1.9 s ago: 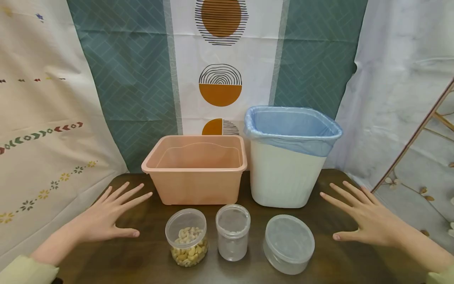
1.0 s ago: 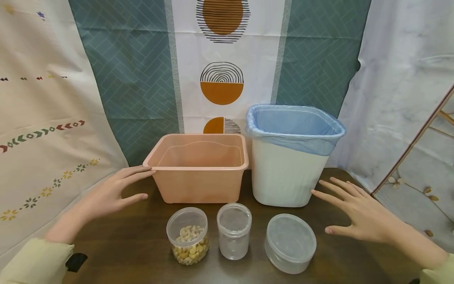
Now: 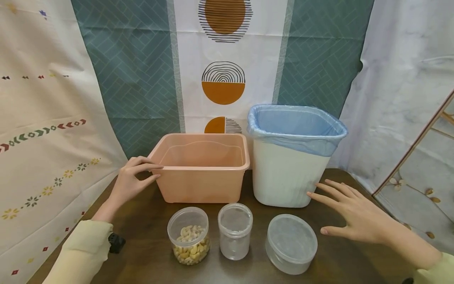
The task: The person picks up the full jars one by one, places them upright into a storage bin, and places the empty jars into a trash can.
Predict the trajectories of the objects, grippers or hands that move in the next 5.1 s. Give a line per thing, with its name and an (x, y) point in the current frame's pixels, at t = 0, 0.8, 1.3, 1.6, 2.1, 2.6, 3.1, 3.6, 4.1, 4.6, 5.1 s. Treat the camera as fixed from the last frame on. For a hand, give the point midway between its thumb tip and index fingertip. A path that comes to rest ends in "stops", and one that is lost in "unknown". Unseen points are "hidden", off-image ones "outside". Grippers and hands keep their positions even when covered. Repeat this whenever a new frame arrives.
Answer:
right hand: (313, 213) (297, 214) (266, 216) (240, 218) (205, 224) (174, 230) (164, 232) (169, 237) (172, 236) (178, 237) (171, 237)

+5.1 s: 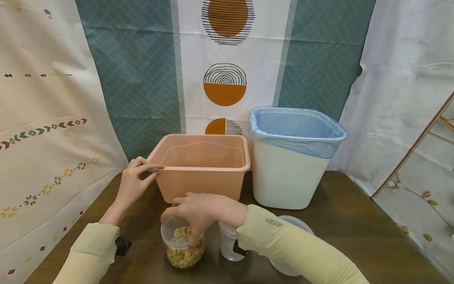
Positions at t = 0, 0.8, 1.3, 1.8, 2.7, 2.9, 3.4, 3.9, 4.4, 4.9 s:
clear jar of nuts: (184, 240) (185, 219) (195, 199) (207, 166) (212, 140) (213, 147) (215, 155) stops
right hand: (172, 237) (178, 217) (190, 195) (199, 159) (207, 134) (207, 141) (209, 154) (208, 152) stops

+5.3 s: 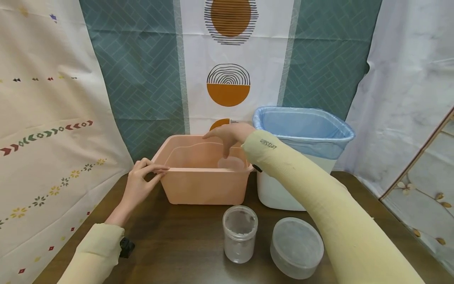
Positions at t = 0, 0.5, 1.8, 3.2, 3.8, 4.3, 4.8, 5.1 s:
right hand: (211, 148) (208, 139) (273, 127) (327, 143) stops

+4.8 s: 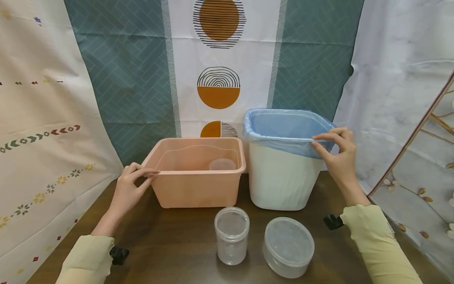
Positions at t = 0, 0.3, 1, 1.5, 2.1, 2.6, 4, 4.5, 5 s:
tall empty clear jar: (232, 236) (232, 236) (232, 236) (232, 236) (232, 236) (232, 236) (227, 187) (228, 153) (237, 109)
left hand: (154, 176) (154, 176) (183, 167) (211, 189) (229, 214) (238, 229) (235, 177) (236, 141) (243, 98)

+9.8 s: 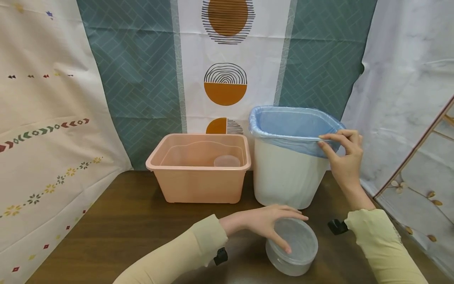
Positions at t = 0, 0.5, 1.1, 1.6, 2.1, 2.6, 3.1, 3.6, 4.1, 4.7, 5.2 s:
wide empty clear jar: (292, 245) (292, 246) (291, 248) (276, 244) (263, 229) (254, 207) (254, 193) (262, 159) (268, 124) (279, 102) (281, 109)
left hand: (298, 235) (297, 246) (298, 247) (284, 238) (269, 223) (260, 203) (260, 188) (270, 152) (277, 114) (288, 91) (288, 101)

